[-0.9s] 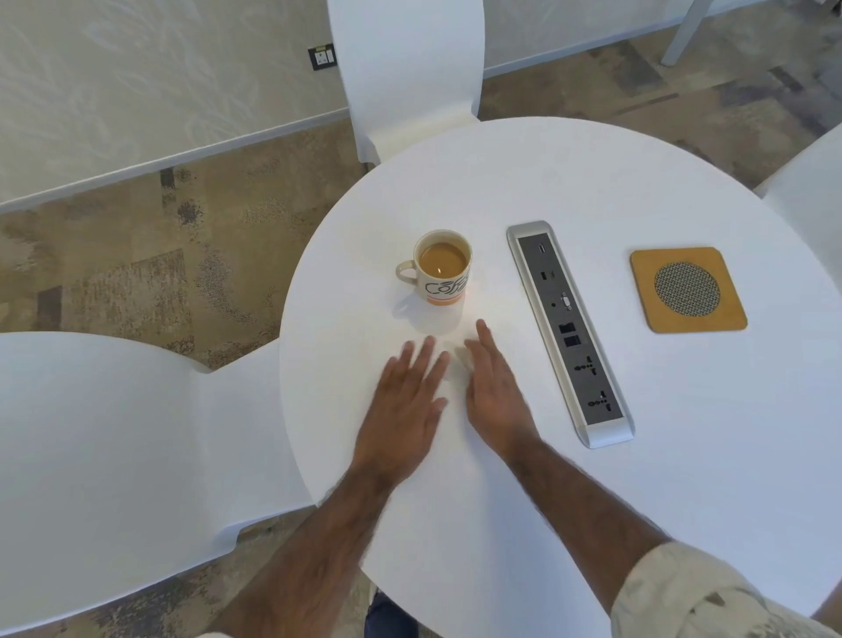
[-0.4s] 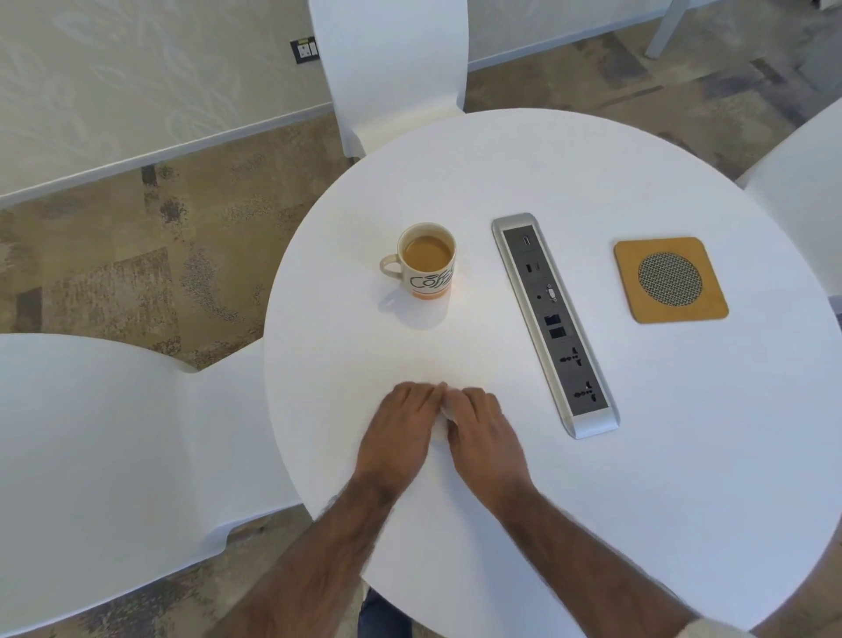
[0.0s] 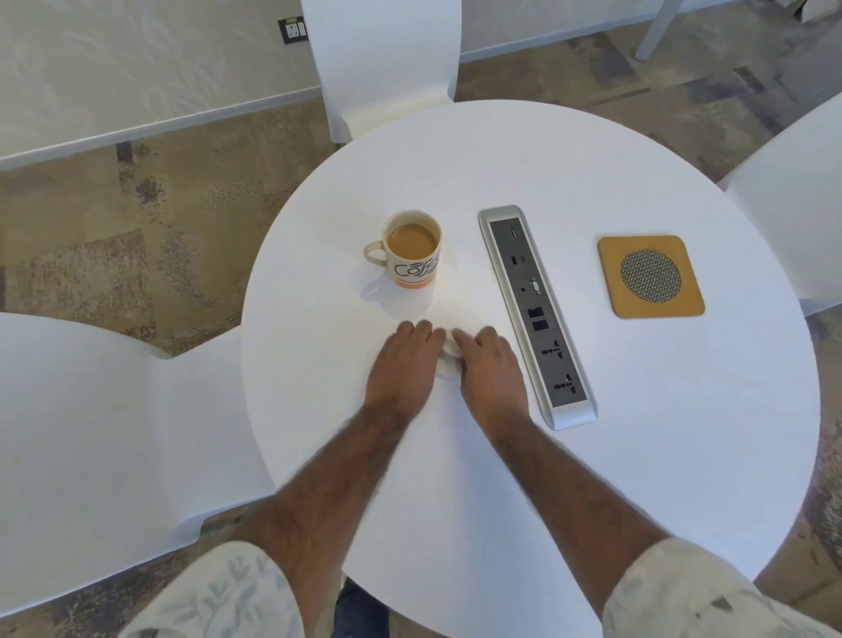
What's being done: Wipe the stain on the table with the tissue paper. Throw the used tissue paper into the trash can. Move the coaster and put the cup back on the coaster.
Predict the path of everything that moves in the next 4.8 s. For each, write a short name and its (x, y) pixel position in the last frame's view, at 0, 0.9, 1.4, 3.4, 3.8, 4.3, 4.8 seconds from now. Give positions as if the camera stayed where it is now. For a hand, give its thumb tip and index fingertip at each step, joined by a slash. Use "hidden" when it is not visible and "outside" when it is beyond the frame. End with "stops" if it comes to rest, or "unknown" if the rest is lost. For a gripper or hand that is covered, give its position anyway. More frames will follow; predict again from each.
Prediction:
white tissue paper: (450, 353) (438, 410) (677, 508) (785, 604) hidden hidden hidden
left hand: (427, 354)/(435, 339) (440, 415)/(445, 396) (659, 492)/(658, 489) (799, 607)/(788, 618) outside (628, 291)/(600, 275) (614, 292)/(604, 275)
right hand: (468, 361)/(460, 336) (455, 399)/(452, 389) (677, 511)/(694, 497) (779, 605)/(773, 594) outside/(841, 446) (699, 305)/(709, 303) (698, 324)/(727, 329)

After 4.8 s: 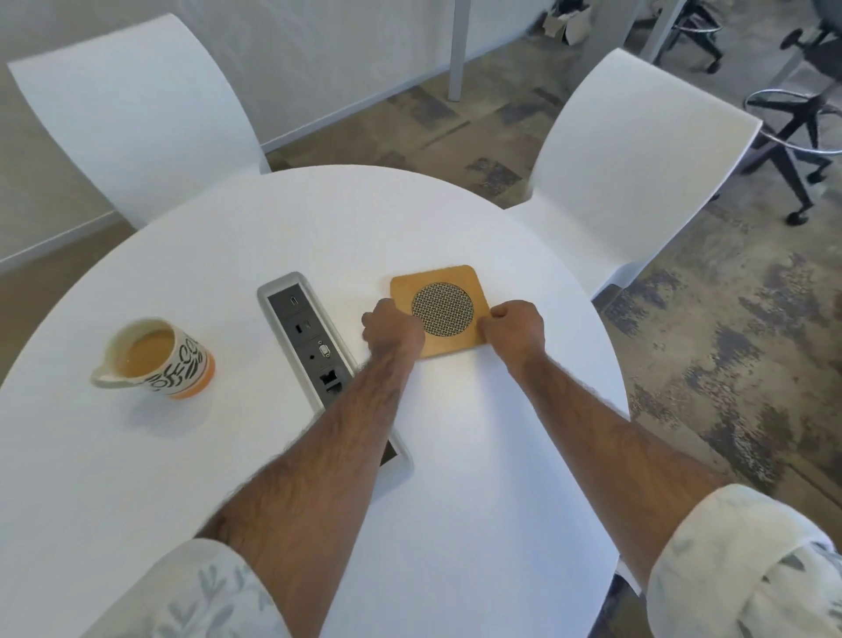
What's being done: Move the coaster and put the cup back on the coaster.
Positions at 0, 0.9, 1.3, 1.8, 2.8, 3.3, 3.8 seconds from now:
square wooden coaster with mesh center: (442, 309) (268, 411) (223, 443) (218, 449) stops
white and orange coffee mug: (160, 359) (160, 359) (160, 359) (160, 359) (162, 356) (160, 365) (179, 421)
left hand: (403, 328)/(397, 312) (217, 449)/(200, 420) (171, 487)/(158, 456) (167, 495)/(153, 461) (105, 378)/(101, 381) (102, 392)/(102, 397) (126, 444)/(121, 449)
right hand: (486, 334)/(503, 334) (313, 425)/(313, 401) (268, 448)/(276, 419) (265, 457)/(269, 450) (134, 398)/(155, 336) (119, 414)/(145, 344) (132, 476)/(153, 396)

